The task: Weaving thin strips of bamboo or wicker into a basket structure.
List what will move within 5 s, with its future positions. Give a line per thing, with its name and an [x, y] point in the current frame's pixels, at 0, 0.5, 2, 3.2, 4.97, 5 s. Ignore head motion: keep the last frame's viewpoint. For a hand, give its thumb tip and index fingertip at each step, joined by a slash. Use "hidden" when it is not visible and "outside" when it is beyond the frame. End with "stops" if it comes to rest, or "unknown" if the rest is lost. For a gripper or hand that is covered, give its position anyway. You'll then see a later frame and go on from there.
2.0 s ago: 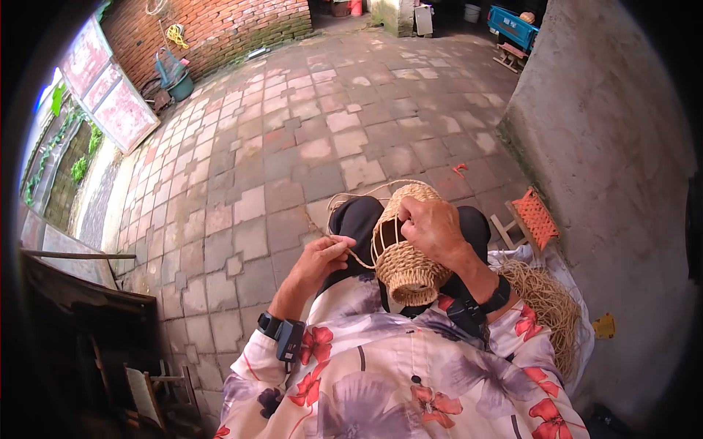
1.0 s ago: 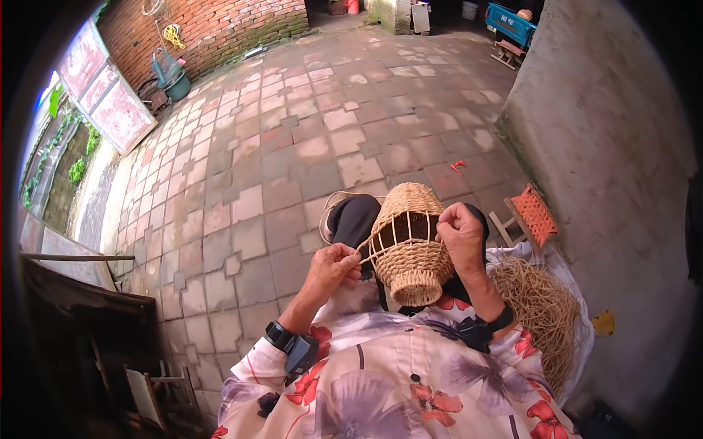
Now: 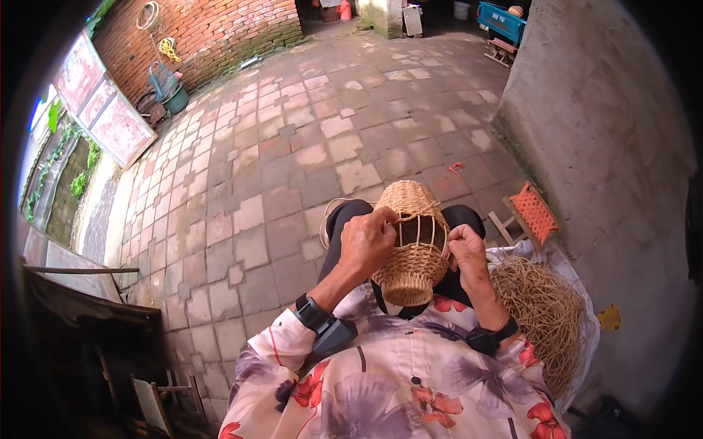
long wicker weaving strand: [400, 221] [394, 224] [391, 226] [373, 250] [396, 250] [395, 251]
left hand: [388, 226]/[392, 220] [388, 231]/[388, 220] [388, 227]/[387, 226] [371, 253]/[370, 256] [391, 247]/[391, 250] [389, 249]/[391, 250]
right hand: [450, 244]/[451, 239] [422, 227]/[426, 218] [440, 231]/[445, 227] [446, 231]/[453, 225] [422, 240]/[425, 233] [423, 239]/[425, 232]

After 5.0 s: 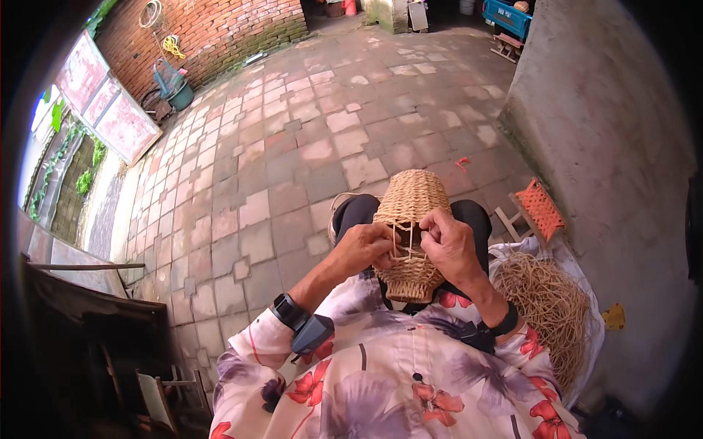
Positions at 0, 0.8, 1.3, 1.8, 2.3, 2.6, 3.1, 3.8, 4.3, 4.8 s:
woven wicker basket: [413, 236] [407, 237] [411, 238] [416, 239] [410, 240] [414, 241] [420, 243] [411, 248] stops
long wicker weaving strand: [398, 246] [386, 225] [399, 228] [401, 222] [449, 161] [486, 162] [519, 162] [442, 227] [419, 233] [410, 234]
left hand: [391, 243]/[394, 245] [377, 229]/[374, 226] [388, 236]/[387, 231] [395, 236]/[395, 229] [410, 245]/[408, 242] [416, 248]/[413, 244] [412, 255]/[415, 250] [375, 230]/[371, 228] [360, 241]/[357, 246] [398, 231]/[394, 225]
right hand: [426, 234]/[428, 227] [430, 229]/[430, 223] [412, 213]/[414, 207] [400, 208]/[398, 196] [461, 115]/[450, 104] [513, 116]/[500, 105] [550, 116]/[548, 107] [441, 234]/[439, 231] [425, 240]/[422, 234] [423, 231]/[421, 223]

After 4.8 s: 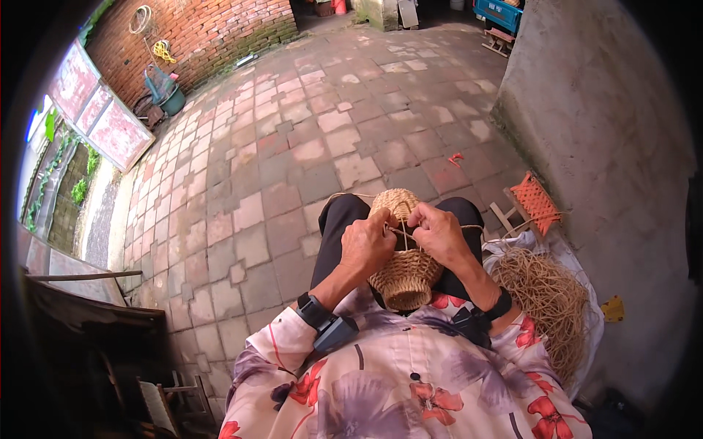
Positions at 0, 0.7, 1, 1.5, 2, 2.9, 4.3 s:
long wicker weaving strand: [404, 234] [320, 235] [354, 228] [357, 270] [365, 233] [284, 251] [341, 239]
left hand: [392, 230]/[388, 225] [315, 245]/[309, 238] [350, 233]/[350, 220] [372, 240]/[370, 241] [350, 237]/[348, 230] [262, 253]/[257, 250] [351, 256]/[349, 255]
right hand: [418, 230]/[415, 222] [424, 230]/[425, 224] [427, 230]/[426, 224] [427, 231]/[427, 226] [442, 231]/[443, 228] [442, 231]/[442, 226] [414, 221]/[415, 214]

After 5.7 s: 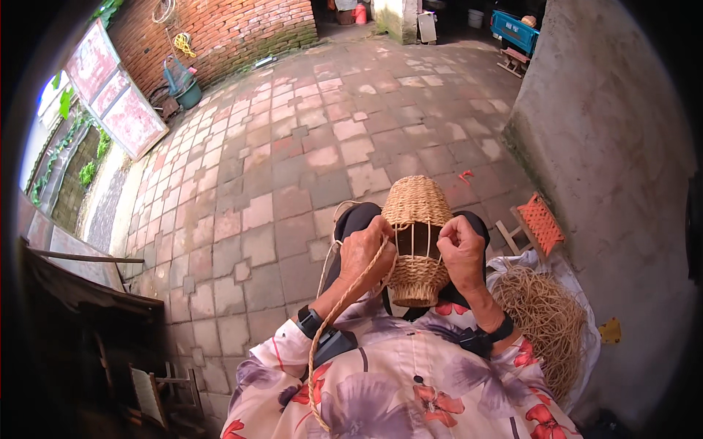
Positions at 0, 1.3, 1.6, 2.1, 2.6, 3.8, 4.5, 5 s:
long wicker weaving strand: [335, 307] [424, 258] [437, 271] [355, 232] [368, 253] [372, 253] [387, 230] [360, 243]
left hand: [386, 240]/[385, 232] [383, 239]/[383, 238] [393, 239]/[390, 230] [295, 230]/[294, 225] [364, 253]/[363, 250] [364, 245]/[372, 264] [397, 242]/[387, 223] [350, 243]/[359, 236]
right hand: [444, 236]/[446, 234] [441, 229]/[441, 224] [454, 233]/[457, 230] [457, 240]/[462, 238] [456, 241]/[456, 235] [424, 221]/[426, 217] [440, 235]/[442, 233] [441, 233]/[445, 230]

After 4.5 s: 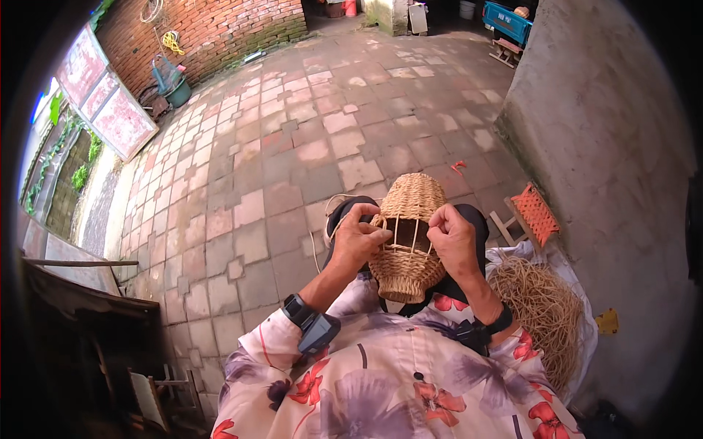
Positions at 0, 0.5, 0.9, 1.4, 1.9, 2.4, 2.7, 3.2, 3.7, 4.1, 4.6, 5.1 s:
long wicker weaving strand: [377, 223] [350, 237] [350, 237] [393, 227] [359, 236] [337, 231] [382, 223] [303, 289] [318, 258] [372, 255] [424, 250] [430, 255]
left hand: [388, 235]/[377, 216] [339, 237]/[348, 230] [341, 226]/[347, 227] [379, 231]/[383, 226] [344, 242]/[339, 232] [323, 243]/[320, 232] [371, 231]/[372, 228] [241, 251]/[244, 255] [383, 241]/[380, 235] [372, 230]/[370, 221] [375, 233]/[374, 232] [383, 230]/[380, 224]
right hand: [431, 227]/[434, 225] [433, 225]/[437, 222] [445, 226]/[448, 223] [450, 231]/[453, 227] [432, 228]/[435, 220] [434, 229]/[438, 220] [432, 229]/[436, 221] [407, 223]/[410, 215] [429, 232]/[431, 228] [438, 229]/[441, 225] [448, 227]/[451, 225] [450, 228]/[455, 225]

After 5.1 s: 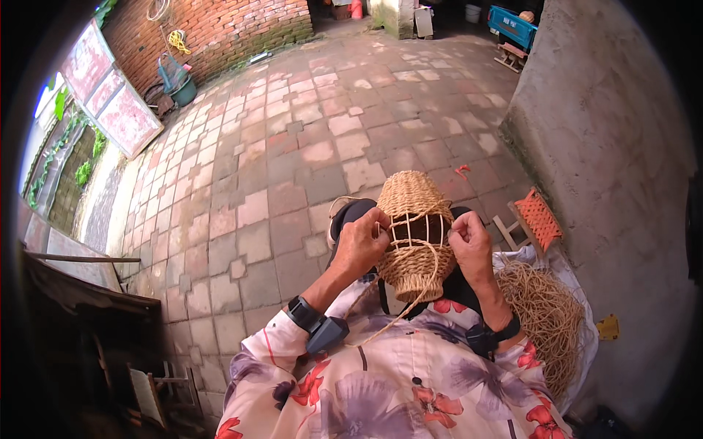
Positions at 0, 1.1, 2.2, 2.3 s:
long wicker weaving strand: [433, 258] [356, 251] [349, 261] [357, 257]
left hand: [387, 232]/[384, 226] [352, 247]/[350, 238] [343, 252]/[340, 246] [352, 251]/[351, 245]
right hand: [453, 231]/[457, 229] [441, 233]/[445, 228] stops

